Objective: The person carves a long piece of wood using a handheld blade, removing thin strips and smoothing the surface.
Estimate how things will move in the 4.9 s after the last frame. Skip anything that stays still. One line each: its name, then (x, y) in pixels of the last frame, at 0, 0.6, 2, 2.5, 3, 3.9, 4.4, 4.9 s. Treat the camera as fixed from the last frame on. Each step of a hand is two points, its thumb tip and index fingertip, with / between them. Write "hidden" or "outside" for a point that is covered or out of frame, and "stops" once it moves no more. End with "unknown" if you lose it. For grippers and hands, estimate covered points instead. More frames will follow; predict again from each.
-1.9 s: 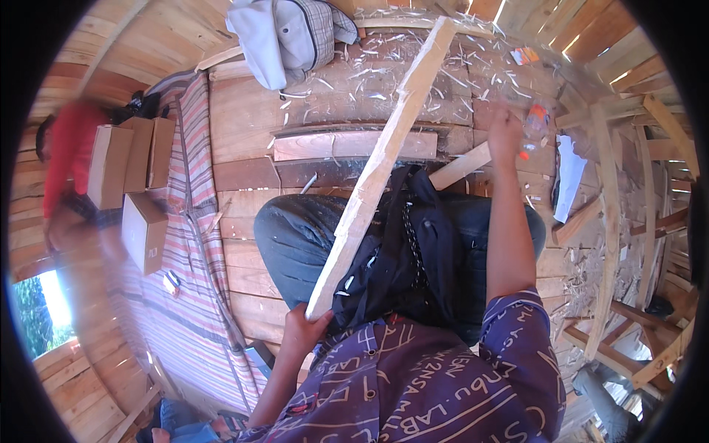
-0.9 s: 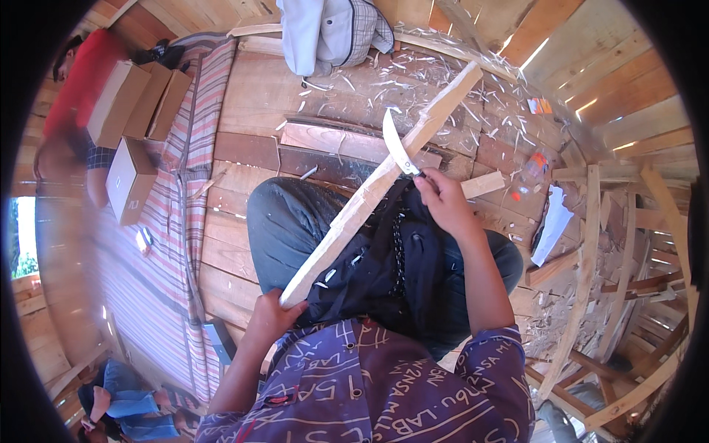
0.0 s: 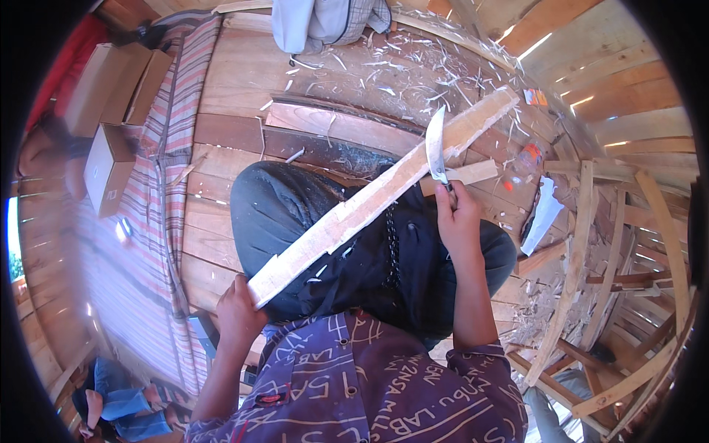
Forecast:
long pale wooden slat: (382, 192) (387, 190) (382, 190) (383, 186) (383, 182) (365, 170) (366, 167) (364, 160)
curved-blade knife: (436, 161) (396, 193) (435, 156) (421, 158) (384, 188) (362, 183) (372, 166) (387, 135)
right hand: (437, 189)/(441, 191) (414, 209)/(430, 216) (444, 183)/(452, 184) (441, 187)/(448, 179) (398, 216)/(410, 213) (379, 195)/(401, 194) (387, 181)/(412, 189) (393, 153)/(420, 163)

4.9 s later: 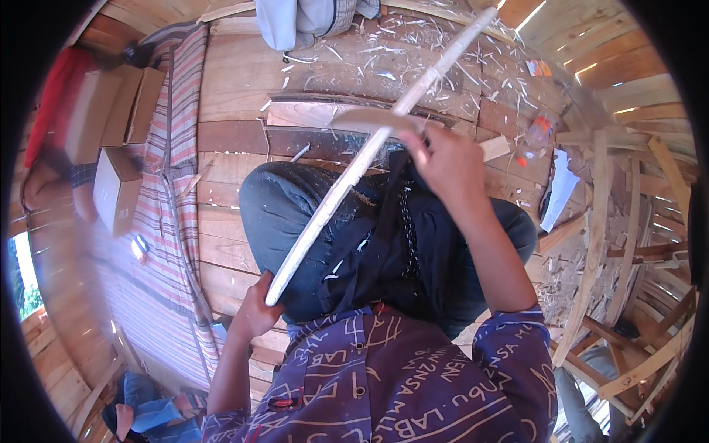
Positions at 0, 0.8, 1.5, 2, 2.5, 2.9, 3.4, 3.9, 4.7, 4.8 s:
long pale wooden slat: (371, 148) (352, 141) (338, 144) (344, 139) (358, 148) (345, 150) (347, 144) (348, 137) (363, 140) (361, 134)
curved-blade knife: (390, 121) (384, 113) (372, 114) (339, 139) (439, 83) (349, 132) (380, 109) (344, 132) (393, 109) (392, 104)
left hand: (278, 304)/(273, 286) (285, 308)/(284, 285) (292, 302)/(289, 279) (291, 304)/(287, 284) (293, 309)/(285, 289) (295, 307)/(284, 289) (297, 304)/(285, 285) stops
right hand: (399, 139)/(428, 146) (394, 127)/(425, 134) (382, 125)/(413, 126) (351, 155)/(384, 153) (446, 95)/(466, 108) (365, 142)/(398, 144) (393, 123)/(414, 137) (365, 136)/(398, 135) (391, 122)/(371, 159) (391, 118)/(369, 156)

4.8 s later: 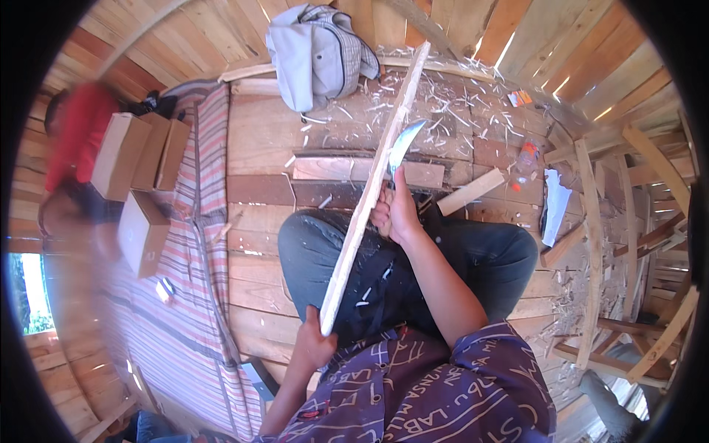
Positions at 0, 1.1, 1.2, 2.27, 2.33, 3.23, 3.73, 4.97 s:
long pale wooden slat: (374, 183) (366, 173) (366, 175) (365, 172) (366, 172) (370, 170) (381, 197) (392, 186)
curved-blade knife: (399, 154) (368, 189) (364, 201) (465, 125) (453, 135) (485, 131) (426, 148) (429, 151)
left hand: (331, 333)/(317, 318) (324, 329)/(314, 313) (325, 330)/(314, 315) (320, 330)/(310, 312) (321, 331)/(310, 312) (329, 298)/(293, 294) (323, 307)/(291, 301) (313, 306)/(302, 301)
right hand: (399, 166)/(384, 200) (386, 192)/(405, 189) (395, 182)/(415, 180) (476, 128)/(476, 143) (458, 148)/(463, 160) (480, 146)/(482, 151) (439, 166)/(437, 169) (439, 177)/(446, 180)

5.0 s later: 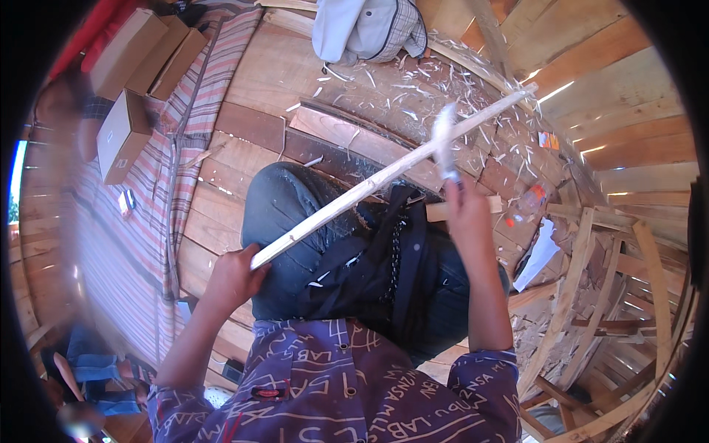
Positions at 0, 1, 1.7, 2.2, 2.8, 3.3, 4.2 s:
curved-blade knife: (445, 153) (449, 151) (419, 164) (416, 167) (412, 162) (418, 172) (409, 175)
right hand: (444, 183)/(450, 188) (438, 188)/(443, 193) (429, 192)/(435, 196) (425, 197)/(433, 201) (419, 196)/(427, 202) (420, 199)/(418, 217) (411, 206)/(417, 220)

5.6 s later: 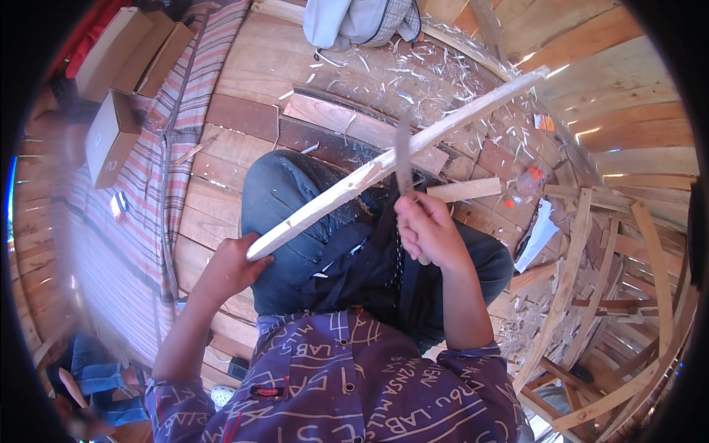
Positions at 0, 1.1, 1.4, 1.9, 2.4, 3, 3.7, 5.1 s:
curved-blade knife: (404, 168) (452, 126) (461, 119) (432, 147) (399, 161) (408, 149) (406, 151) (433, 161)
left hand: (269, 259)/(261, 249) (266, 260)/(255, 252) (262, 263)/(254, 253) stops
right hand: (403, 197)/(402, 213) (430, 169)/(434, 176) (437, 160)/(440, 165) (437, 180)/(445, 184) (421, 192)/(427, 191) (424, 183)/(431, 186) (423, 182)/(432, 182) (421, 192)/(422, 205)

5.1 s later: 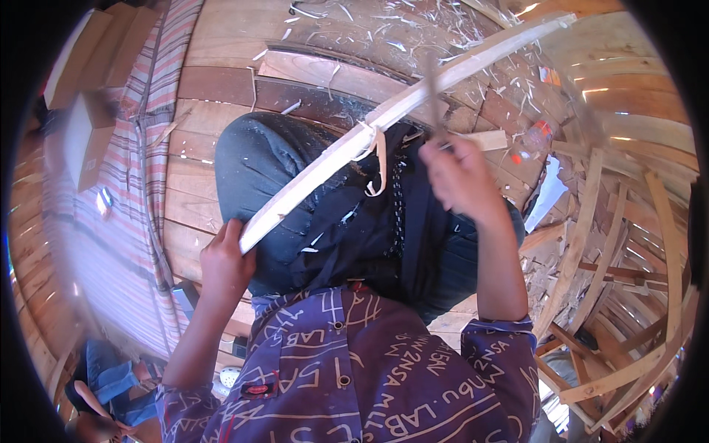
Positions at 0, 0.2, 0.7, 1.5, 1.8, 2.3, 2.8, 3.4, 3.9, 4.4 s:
long pale wooden slat: (388, 113) (390, 114) (388, 111) (390, 112) (392, 109) (387, 121) (382, 115) (378, 115) (347, 106) (357, 107)
curved-blade knife: (435, 111) (386, 121) (392, 119) (476, 85) (452, 93) (406, 110) (420, 99) (412, 144) (298, 173) (414, 62)
left hand: (249, 244)/(241, 231) (248, 242)/(239, 230) (250, 241)/(242, 228) (246, 246)/(239, 230) (246, 250)/(241, 232) (250, 257)/(242, 236) (253, 258)/(242, 235) (256, 253)/(244, 234) (268, 244)/(256, 239) (273, 248)/(262, 241)
right hand: (423, 147)/(424, 162) (394, 169)/(400, 167) (390, 162)/(399, 166) (446, 124)/(445, 130) (443, 129)/(449, 136) (418, 144)/(428, 148) (423, 133)/(436, 134) (393, 194)/(397, 182) (328, 200)/(346, 189) (413, 99)/(431, 106)

